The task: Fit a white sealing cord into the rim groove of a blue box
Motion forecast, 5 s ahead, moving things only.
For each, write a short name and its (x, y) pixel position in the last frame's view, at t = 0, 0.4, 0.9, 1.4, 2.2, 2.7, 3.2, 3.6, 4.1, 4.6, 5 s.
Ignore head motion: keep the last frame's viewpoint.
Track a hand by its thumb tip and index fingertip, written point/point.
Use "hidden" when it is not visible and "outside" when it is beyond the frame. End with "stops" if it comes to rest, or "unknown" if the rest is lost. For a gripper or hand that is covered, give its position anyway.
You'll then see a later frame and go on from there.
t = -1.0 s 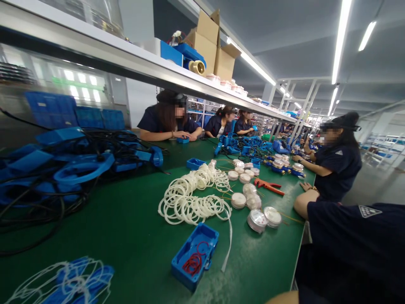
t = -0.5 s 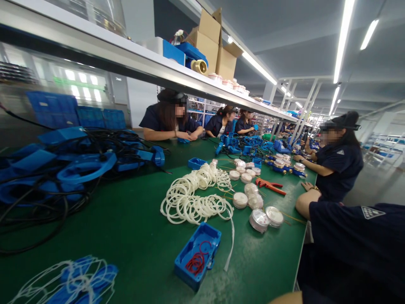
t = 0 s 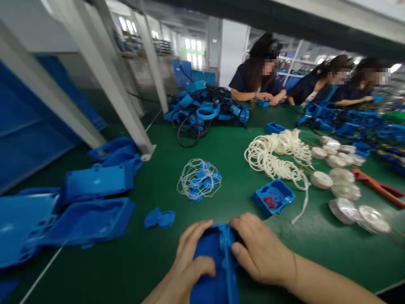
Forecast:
blue plastic box: (214, 266) (219, 287) (217, 287) (220, 288) (221, 290) (223, 280) (224, 269) (223, 273) (219, 299) (217, 281) (217, 281)
tangle of thin white cords: (199, 179) (199, 179) (199, 179) (199, 179) (199, 179) (199, 179) (199, 179) (199, 179) (199, 179) (197, 184) (189, 185)
left hand: outside/(209, 283) outside/(217, 299) outside/(215, 286) outside/(217, 303) outside outside outside/(219, 281) outside/(219, 254) outside/(208, 262) (191, 213)/(197, 201) (183, 217)/(186, 206)
right hand: (232, 248)/(228, 232) (232, 261)/(234, 256) (232, 268)/(230, 241) (230, 260)/(235, 258) (231, 259)/(234, 259) (231, 244)/(233, 264) (233, 229)/(236, 251) (233, 258)/(229, 222) outside/(239, 274) (210, 204)/(210, 205) (220, 152)/(220, 154)

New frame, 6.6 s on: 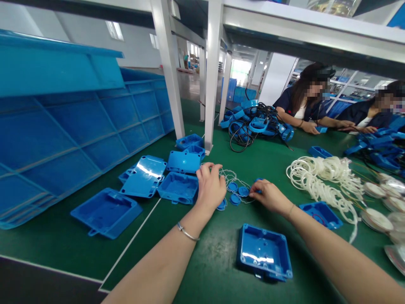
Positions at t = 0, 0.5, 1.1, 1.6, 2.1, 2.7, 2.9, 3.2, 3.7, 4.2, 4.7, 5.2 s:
blue plastic box: (265, 253) (265, 253) (265, 253) (267, 250) (266, 248) (267, 249) (266, 248) (267, 249) (269, 253) (268, 251) (272, 258) (274, 261)
tangle of thin white cords: (229, 184) (220, 177) (223, 181) stops
white sealing cord: (247, 194) (245, 192) (284, 208) (270, 252) (270, 250) (270, 249) (270, 249) (270, 250) (271, 253) (272, 251) (276, 257) (278, 261)
left hand: (222, 177)/(224, 167) (223, 191)/(234, 183) (271, 215)/(268, 203) (258, 230)/(261, 225) (254, 222)/(256, 224) (254, 221)/(255, 221) (254, 221)/(256, 223) (254, 222)/(253, 222) (258, 225)/(252, 225) (256, 225)/(252, 225) (257, 231)/(255, 232) (258, 236)/(257, 234)
right hand: (250, 194)/(250, 196) (251, 184)/(248, 185) (295, 188)/(291, 189) (288, 239)/(284, 242) (288, 233)/(281, 233) (288, 233)/(281, 230) (279, 233)/(274, 223) (268, 229)/(265, 227) (274, 223)/(268, 227) (287, 231)/(284, 231) (288, 233)/(284, 236) (288, 234)/(284, 236)

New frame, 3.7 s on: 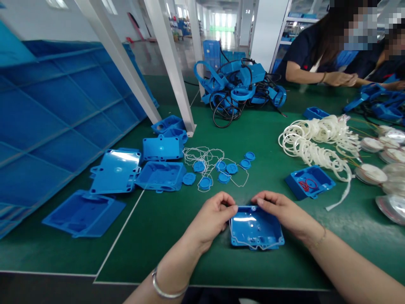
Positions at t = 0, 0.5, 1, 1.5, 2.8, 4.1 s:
blue plastic box: (256, 227) (256, 225) (260, 230) (262, 233) stops
white sealing cord: (255, 230) (256, 227) (261, 232) (263, 235) (262, 236) (264, 233)
left hand: (240, 205)/(235, 206) (238, 205)/(236, 205) (240, 211)/(239, 211) (241, 216)/(241, 214) (248, 225)/(245, 216) (244, 215)/(243, 213)
right hand: (258, 200)/(254, 203) (272, 205)/(270, 204) (273, 207)/(271, 209) (273, 208)/(271, 209) (246, 261)/(240, 258) (246, 264)/(237, 245)

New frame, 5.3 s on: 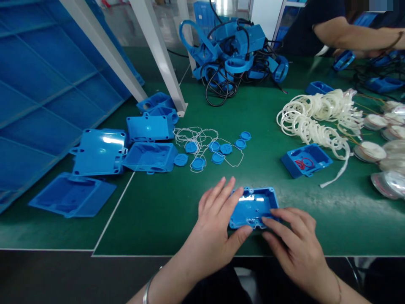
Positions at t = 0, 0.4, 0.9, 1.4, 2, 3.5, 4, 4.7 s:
blue plastic box: (254, 208) (256, 206) (258, 205) (252, 205) (253, 205) (243, 210) (251, 210) (252, 209)
left hand: (248, 228)/(243, 191) (249, 223)/(251, 197) (248, 217)/(251, 199) (242, 207)/(243, 193) (253, 216)/(249, 188) (236, 237)/(227, 185) (239, 233)/(228, 181) (238, 234)/(235, 191)
right hand: (271, 235)/(265, 223) (266, 226)/(261, 220) (268, 219)/(270, 200) (272, 217)/(274, 201) (273, 214)/(271, 200) (220, 232)/(222, 198) (245, 278)/(242, 230) (278, 221)/(270, 194)

